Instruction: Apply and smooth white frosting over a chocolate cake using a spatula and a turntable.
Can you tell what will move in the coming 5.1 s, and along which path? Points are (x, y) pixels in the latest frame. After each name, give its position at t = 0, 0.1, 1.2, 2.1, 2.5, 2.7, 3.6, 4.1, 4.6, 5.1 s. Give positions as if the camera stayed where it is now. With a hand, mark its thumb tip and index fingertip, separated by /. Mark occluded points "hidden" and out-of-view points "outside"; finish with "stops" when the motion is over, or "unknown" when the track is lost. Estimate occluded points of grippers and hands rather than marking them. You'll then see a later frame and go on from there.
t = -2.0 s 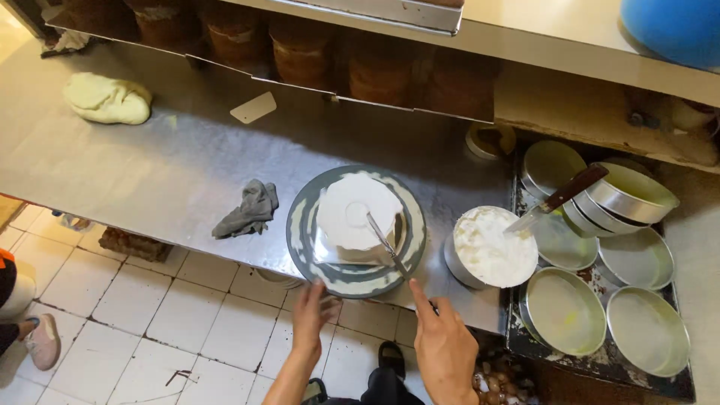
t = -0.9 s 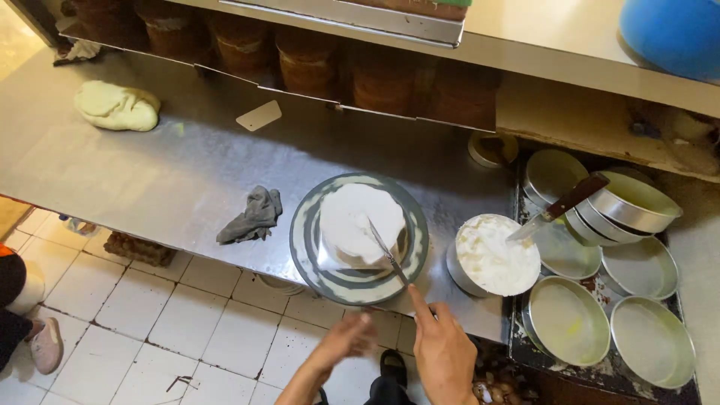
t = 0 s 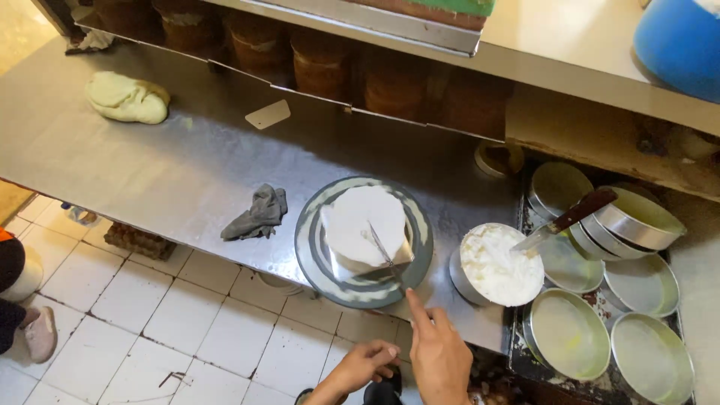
black-handled icing spatula: (405, 288) (405, 288) outside outside (459, 292) (441, 271) (451, 284) (469, 268) (377, 208) (323, 223)
worn green cake turntable: (363, 242) (363, 243) (366, 245) (366, 245) (362, 247) (364, 243) (374, 260) (374, 260) (383, 256) (382, 261)
white frosted cake on silver board: (366, 227) (366, 228) (371, 231) (371, 231) (361, 234) (365, 230) (373, 239) (375, 246) (384, 240) (384, 240)
grey cloth: (259, 215) (259, 215) (259, 215) (259, 215) (259, 215) (259, 215) (259, 215) (273, 220) (252, 228) (252, 228)
left hand: (391, 351)/(397, 356) (391, 351)/(397, 356) (320, 335)/(328, 322) (304, 325)/(318, 319) (319, 293)/(319, 283) (316, 263)/(301, 240) (330, 215)/(332, 210) (281, 226)/(277, 225) (351, 312)/(362, 313) (365, 333)/(380, 327)
right hand: (419, 328)/(410, 293) (419, 329)/(409, 292) outside outside (424, 312)/(425, 303) (412, 287)/(419, 274) (418, 286)/(419, 287) (454, 286)/(448, 286) (397, 211)/(370, 202) (321, 228)/(316, 209)

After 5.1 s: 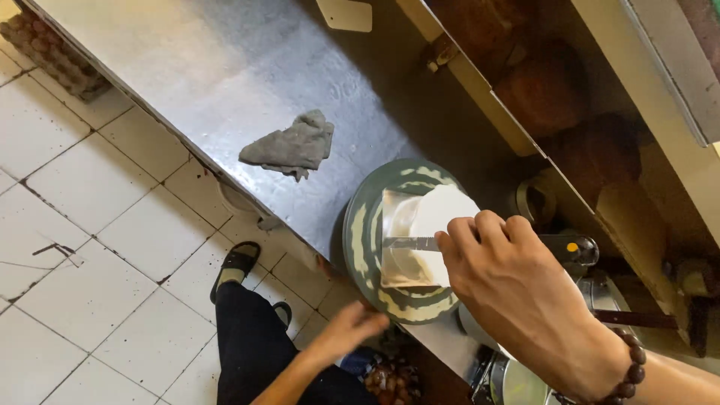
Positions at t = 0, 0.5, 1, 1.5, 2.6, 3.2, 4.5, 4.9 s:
black-handled icing spatula: (472, 245) (479, 260) (481, 269) (481, 266) (486, 272) stops
left hand: (383, 320)/(383, 307) (363, 271)/(364, 255) (381, 305)/(386, 293) (371, 284)/(379, 279) (351, 254)/(355, 237) (345, 249)/(342, 231) (379, 297)/(381, 280) (353, 255)/(354, 238)
right hand: (468, 250)/(465, 218) (486, 260)/(494, 240) (491, 272)/(499, 255) (488, 260)/(488, 242) (500, 271)/(501, 256) (492, 279)/(490, 254) (509, 281)/(496, 247) (511, 279)/(485, 241)

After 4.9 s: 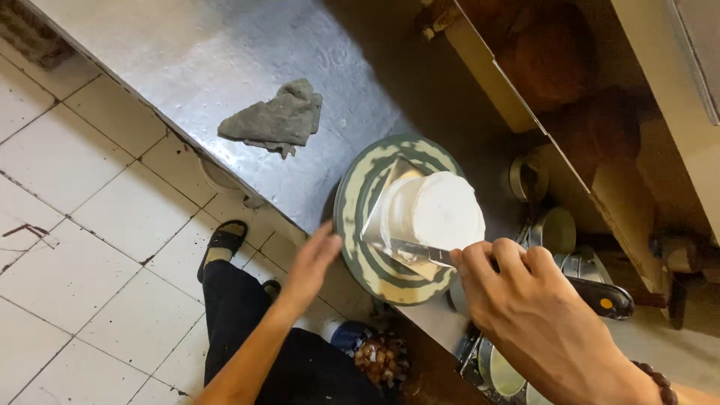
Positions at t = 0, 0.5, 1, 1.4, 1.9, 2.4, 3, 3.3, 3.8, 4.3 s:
left hand: (339, 241)/(340, 223) (335, 229)/(333, 209) (339, 238)/(332, 218) (363, 277)/(367, 263) (368, 285)/(371, 271) (356, 261)/(363, 248) (349, 259)/(342, 246) (342, 247)/(346, 228) (356, 267)/(356, 252) (356, 270)/(363, 272)
right hand: (504, 271)/(479, 231) (509, 268)/(479, 230) (506, 271)/(471, 229) (505, 272)/(474, 228) (508, 272)/(488, 235) (505, 270)/(480, 230) (503, 279)/(481, 238) (505, 276)/(477, 235) (506, 276)/(489, 236) (505, 273)/(494, 237)

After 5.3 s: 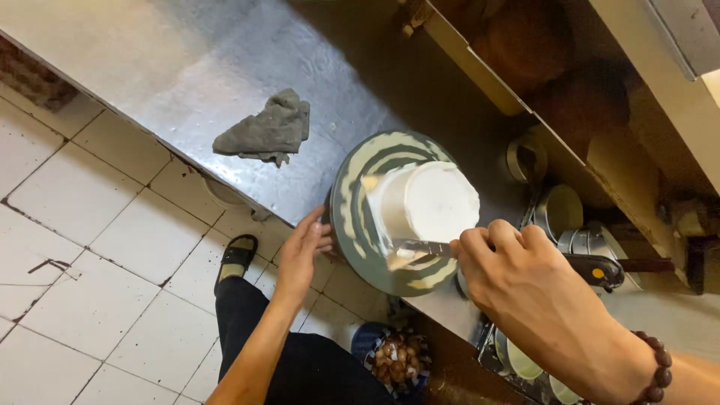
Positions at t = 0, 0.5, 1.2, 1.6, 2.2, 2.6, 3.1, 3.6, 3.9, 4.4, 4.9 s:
black-handled icing spatula: (484, 254) (487, 254) (490, 255) (488, 258) (494, 259) (505, 262) (513, 327) (492, 356) (517, 384) (445, 377) (452, 349)
worn green cake turntable: (399, 213) (399, 212) (402, 209) (400, 210) (403, 207) (408, 206) (418, 214) (428, 234) (428, 234) (413, 223) (414, 220)
white frosted cake on silver board: (431, 205) (431, 205) (435, 204) (430, 203) (435, 201) (438, 202) (440, 209) (449, 227) (449, 227) (431, 216) (428, 211)
left hand: (320, 232)/(326, 213) (339, 250)/(335, 226) (326, 231)/(319, 202) (360, 277)/(356, 256) (341, 253)/(342, 239) (336, 265)/(339, 252) (330, 257)/(323, 230) (323, 284)/(326, 272) (316, 293)/(322, 287) (325, 255)/(330, 248) (337, 253)/(337, 236)
right hand: (497, 262)/(489, 237) (497, 262)/(491, 235) (502, 264)/(501, 244) (498, 263)/(491, 237) (509, 270)/(501, 243) (521, 269)/(525, 256) (544, 358)/(530, 331) (488, 380)/(496, 358) outside/(521, 394) (436, 404)/(439, 391) (461, 371)/(464, 359)

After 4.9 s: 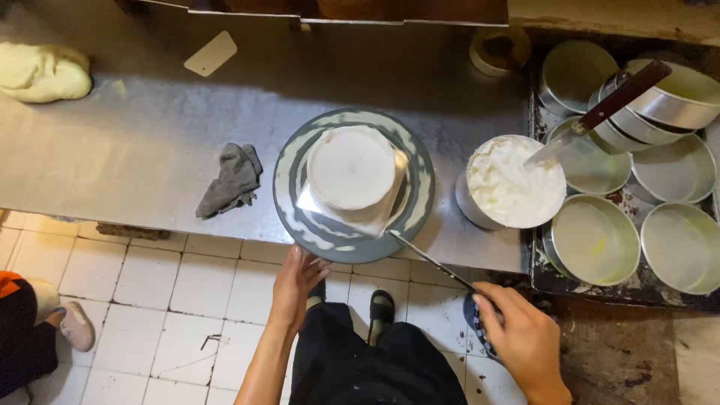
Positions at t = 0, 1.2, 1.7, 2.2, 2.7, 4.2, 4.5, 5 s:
black-handled icing spatula: (461, 282) (572, 310) (531, 291) (451, 275) (426, 248) (433, 241) stops
worn green cake turntable: (354, 186) (337, 183) (338, 191) (352, 185) stops
white frosted cake on silver board: (352, 171) (331, 169) (335, 175) (351, 170) stops
left hand: (296, 249)/(313, 236) (273, 250)/(292, 240) (312, 264)/(322, 257) (289, 241)/(311, 231) (297, 251)/(312, 243) (280, 251)/(279, 234) (264, 252)/(271, 233) (262, 257)/(272, 238)
right hand: (481, 301)/(481, 287) (584, 330)/(570, 332) (537, 325)/(535, 291) (471, 289)/(466, 273) (437, 255)/(431, 243) (444, 247)/(438, 239) stops

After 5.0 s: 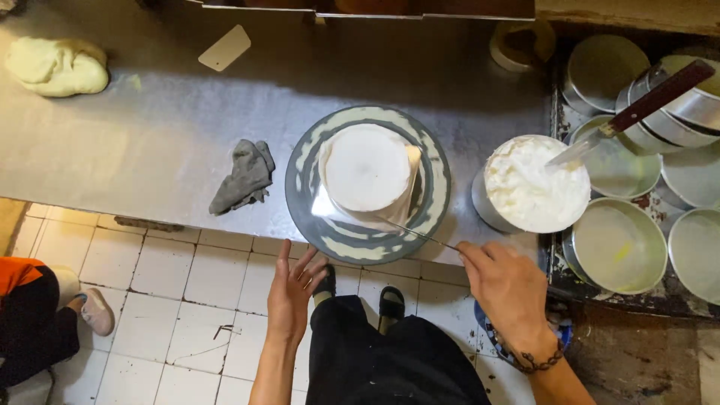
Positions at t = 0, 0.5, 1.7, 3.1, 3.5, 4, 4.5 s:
black-handled icing spatula: (454, 249) (459, 248) (572, 269) (463, 255) (445, 291) (430, 293) (430, 296)
white frosted cake on silver board: (367, 171) (359, 173) (372, 171) (384, 170) stops
left hand: (279, 262)/(290, 240) (289, 260)/(299, 240) (299, 260)/(314, 248) (316, 222)/(331, 224) (315, 239)/(334, 240) (350, 256)/(367, 263) (354, 254)/(370, 262)
right hand: (469, 256)/(462, 247) (473, 255)/(468, 244) (565, 292)/(574, 275) (467, 266)/(472, 250) (449, 301)/(452, 285) (436, 307)/(439, 290) (435, 307)/(438, 288)

